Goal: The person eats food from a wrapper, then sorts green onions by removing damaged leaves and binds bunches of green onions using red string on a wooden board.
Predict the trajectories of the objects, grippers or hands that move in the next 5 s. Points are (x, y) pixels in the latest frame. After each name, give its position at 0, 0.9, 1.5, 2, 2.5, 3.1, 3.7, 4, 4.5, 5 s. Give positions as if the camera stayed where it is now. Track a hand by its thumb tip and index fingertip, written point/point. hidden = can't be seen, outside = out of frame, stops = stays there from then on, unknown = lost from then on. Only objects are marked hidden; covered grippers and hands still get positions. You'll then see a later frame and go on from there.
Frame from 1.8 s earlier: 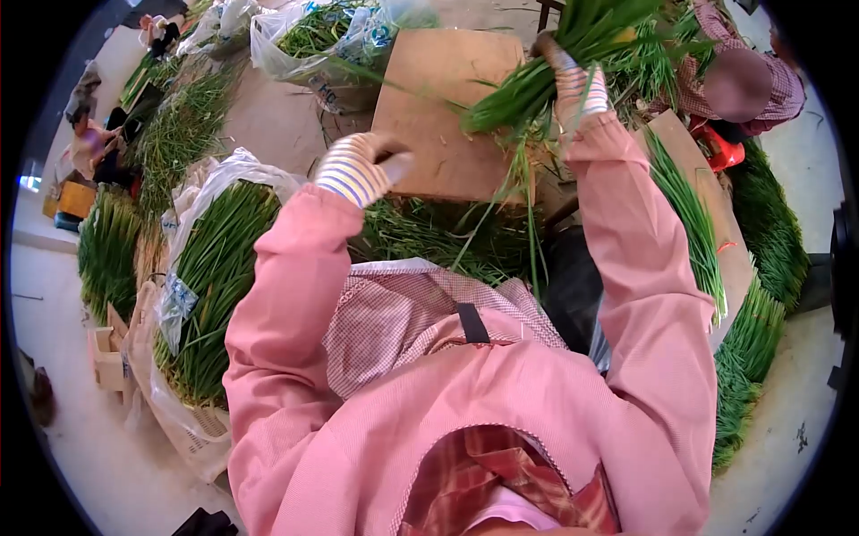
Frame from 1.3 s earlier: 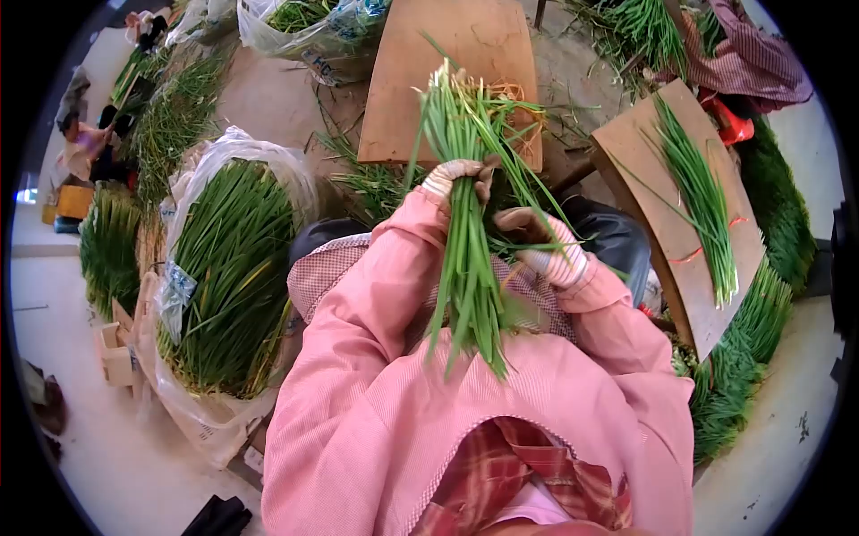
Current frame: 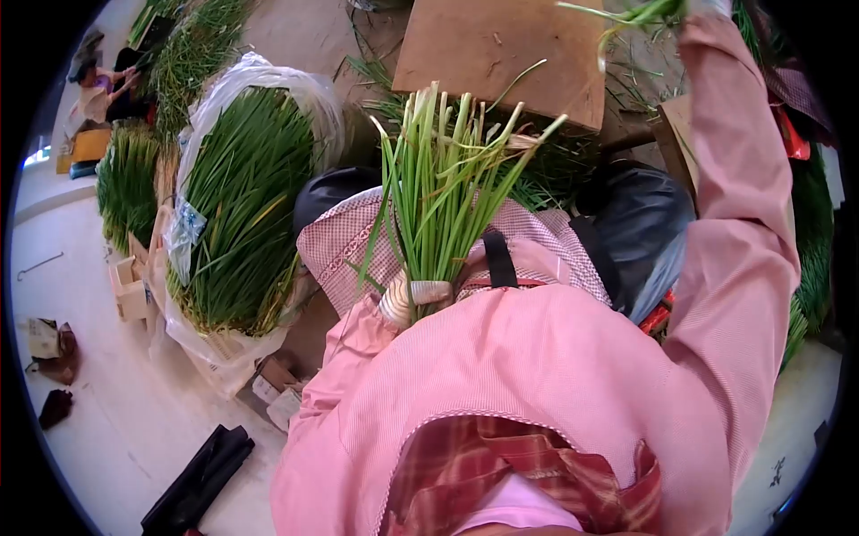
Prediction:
bunch of green onions: (432, 208) (436, 203) (452, 199) (471, 198) (476, 203) (464, 229) (497, 229) (482, 245) (433, 207) (396, 203)
handful of loose onion leaves: (642, 16) (424, 133) (543, 27) (439, 106) (430, 129) (416, 154) (474, 81) (452, 191) hidden hidden
left hand: (454, 288)/(462, 243) (448, 281)/(449, 237) (458, 269)/(444, 224) (445, 292)/(435, 243) (452, 291)/(437, 234) (454, 286)/(436, 237) (462, 292)/(458, 239) (456, 299)/(450, 251) (415, 282)/(426, 243) (386, 278)/(402, 245)
right hand: outside (492, 159)/(478, 134) (529, 75)/(524, 51) (456, 156)/(449, 138) (492, 156)/(479, 139) (468, 185)/(464, 138) (507, 124)/(505, 107) (510, 185)/(505, 176) (516, 142)/(520, 138) (545, 200)/(539, 199)

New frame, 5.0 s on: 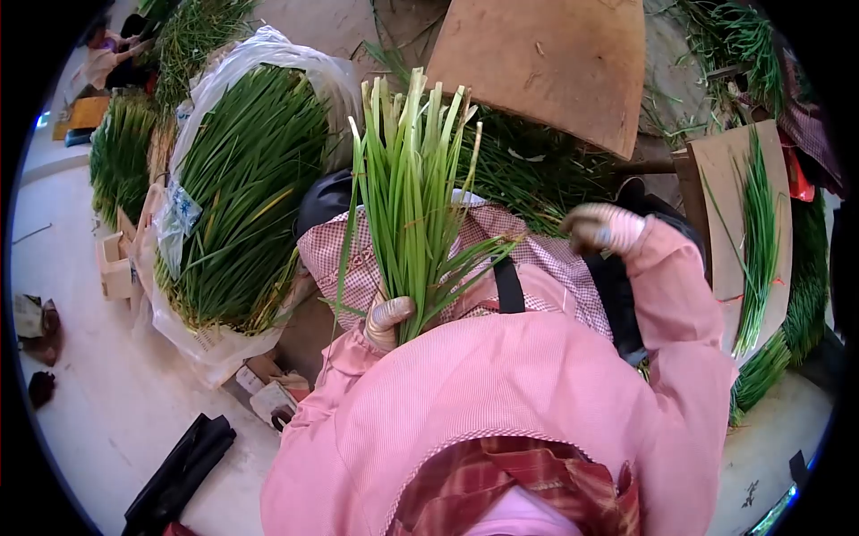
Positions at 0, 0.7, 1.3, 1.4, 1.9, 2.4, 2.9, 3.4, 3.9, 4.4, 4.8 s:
bunch of green onions: (409, 208) (518, 264) (545, 9) (523, 8) (259, 141) stops
thick bunch of green onions with yellowed leaves: hidden hidden hidden hidden hidden hidden hidden hidden hidden (198, 305) (240, 315)
large white plastic bag of green onions: (248, 194) (248, 194) (248, 194) (248, 194) (248, 194) (248, 194) (261, 218) (285, 180) (208, 282) stops
clear plastic wrapper with blue print: (177, 222) (177, 222) (177, 222) (177, 222) (177, 222) (171, 229) (147, 195) (164, 241) (172, 239) stops
left hand: (408, 301)/(424, 263) (477, 321)/(509, 262) (518, 46)/(536, 24) (524, 109)/(545, 88) (378, 261)/(382, 237) (169, 274)/(159, 268) (177, 315)/(158, 314) (209, 287)/(203, 291) (194, 372)/(183, 373) (207, 325)/(215, 326) (233, 331)/(232, 324)
right hand: (573, 229)/(564, 225) (665, 196)/(592, 107) (654, 50)/(649, 48) (655, 58)/(646, 58) (371, 61)/(361, 49) (164, 216)/(174, 199) (135, 205)/(144, 187) (194, 259)/(163, 247) (178, 239)/(152, 231) (217, 294)/(178, 295) (257, 306)/(218, 313)

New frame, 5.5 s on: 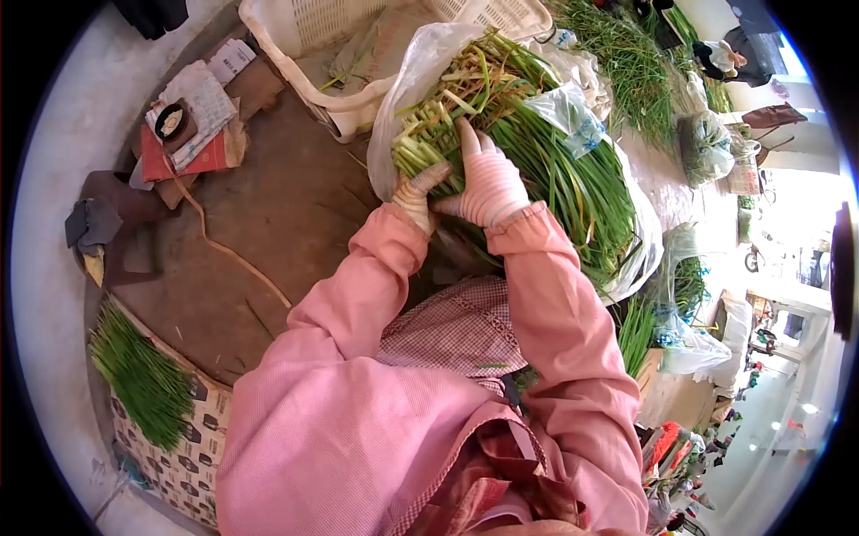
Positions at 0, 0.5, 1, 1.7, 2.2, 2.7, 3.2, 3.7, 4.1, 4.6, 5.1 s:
thick bunch of green onions with yellowed leaves: (450, 167) (509, 244) (607, 256) (655, 244) (670, 300) (670, 327) (734, 423) (638, 458) (637, 445) (678, 459) (671, 475)
left hand: (449, 173)/(442, 140) (478, 210)/(506, 194) (610, 240)/(610, 212) (631, 304)/(650, 206) (646, 330)/(677, 274) (550, 215)/(583, 195) (615, 353)/(631, 344) (665, 419)/(654, 426) (652, 442)/(643, 444) (642, 464)/(663, 459) (656, 490)/(674, 480)
right hand: (447, 206)/(471, 124) (499, 293)/(552, 222) (555, 311)/(658, 207) (641, 260)/(678, 213) (680, 286)/(704, 269) (732, 352)/(742, 338) (768, 483)/(768, 477) (591, 488)/(604, 488) (635, 480)/(648, 463) (665, 464)/(681, 458) (680, 477)/(699, 467)

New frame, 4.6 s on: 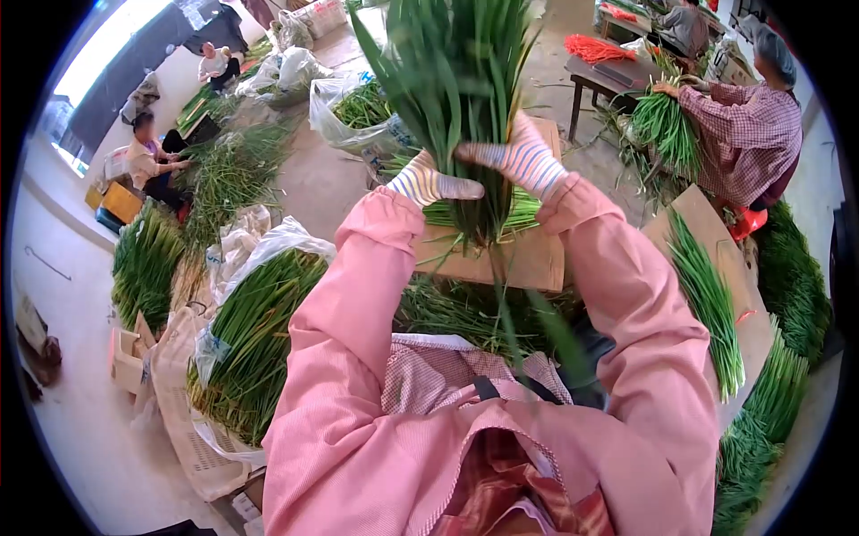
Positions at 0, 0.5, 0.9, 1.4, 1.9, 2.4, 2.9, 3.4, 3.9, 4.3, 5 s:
thick bunch of green onions with yellowed leaves: (463, 114) (478, 139) (432, 152) (438, 232) (469, 260) (399, 240) (328, 201) (325, 199) (305, 219) (300, 225) (332, 186)
left hand: (481, 192)/(487, 132) (515, 149)/(505, 99) (442, 102)/(437, 80) (409, 151)/(412, 136) (427, 166)/(433, 159) (309, 139)/(327, 136) (225, 105)/(235, 102) (191, 119)/(223, 99) (144, 137)/(168, 105) (166, 138)/(191, 106) (215, 60)/(238, 51)
right hand: (463, 152)/(466, 103) (445, 128)/(446, 66) (503, 146)/(506, 73) (465, 213)/(466, 189) (451, 234)/(467, 185) (514, 234)/(506, 216) (487, 335)/(484, 328) (466, 267)/(470, 241) (488, 328)/(493, 326) (493, 323)/(512, 260) (518, 361)/(518, 342)

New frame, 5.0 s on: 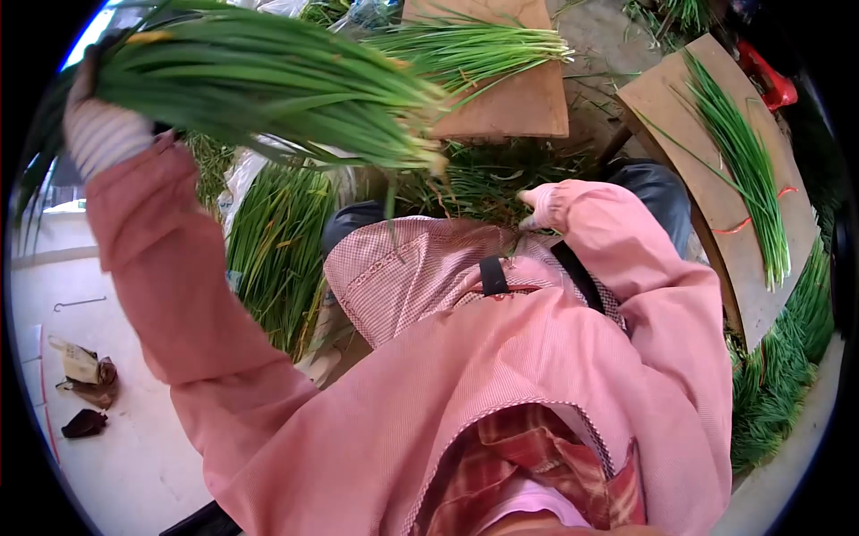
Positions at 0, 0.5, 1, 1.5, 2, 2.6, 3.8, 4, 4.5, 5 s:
thick bunch of green onions with yellowed leaves: (248, 83) (452, 68) (427, 29) (409, 39) (431, 62) stops
small handful of green onions: hidden hidden hidden hidden hidden hidden (437, 108) (434, 102) (405, 92) (393, 100)
left hand: (96, 60)/(114, 39) (353, 68)/(368, 68) (367, 34)/(376, 38) (373, 85)/(373, 89) (459, 107)/(454, 102) (488, 135)/(493, 137) (469, 114)/(473, 125) (461, 107)/(463, 112) (418, 84)/(413, 91) (435, 102)/(435, 96)
right hand: (528, 223)/(526, 202) (582, 212)/(567, 195) (511, 76)/(485, 37) (500, 80)/(481, 49) outside (512, 125)/(518, 117) (498, 160)/(500, 147) (490, 153)/(492, 152) (518, 163)/(527, 153) (521, 103)/(519, 88)

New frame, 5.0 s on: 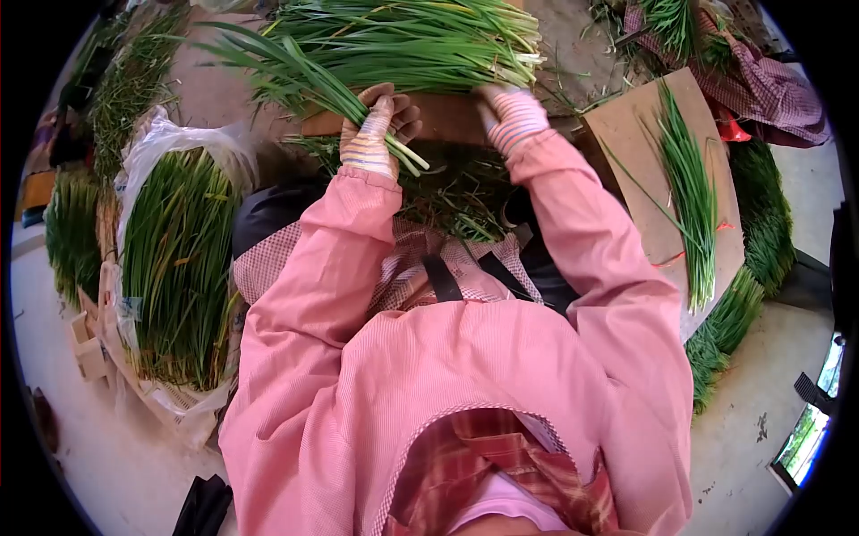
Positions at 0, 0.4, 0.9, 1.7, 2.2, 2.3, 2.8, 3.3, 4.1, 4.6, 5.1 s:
small handful of green onions: (329, 91) (355, 107) (366, 127) (377, 124) (338, 101) (332, 92) (380, 112) (327, 102) (180, 73) (353, 108) (268, 68)
left hand: (384, 101)/(384, 91) (404, 115)/(404, 107) (420, 137)/(425, 137) (411, 131)/(425, 135) (383, 92)/(378, 89) (384, 86)/(378, 84) (443, 125)/(416, 125) (381, 99)/(366, 93) (252, 43)/(248, 33) (417, 117)/(420, 111) (382, 95)/(373, 85)
right hand: (480, 110)/(482, 91) (488, 102)/(493, 77) (480, 120)/(476, 131) (474, 142)/(459, 158) (482, 192)/(477, 199) (493, 185)/(492, 191) (442, 175)/(451, 159) (457, 181)/(469, 170) (480, 235)/(489, 217) (437, 136)/(443, 119) (521, 66)/(530, 49)

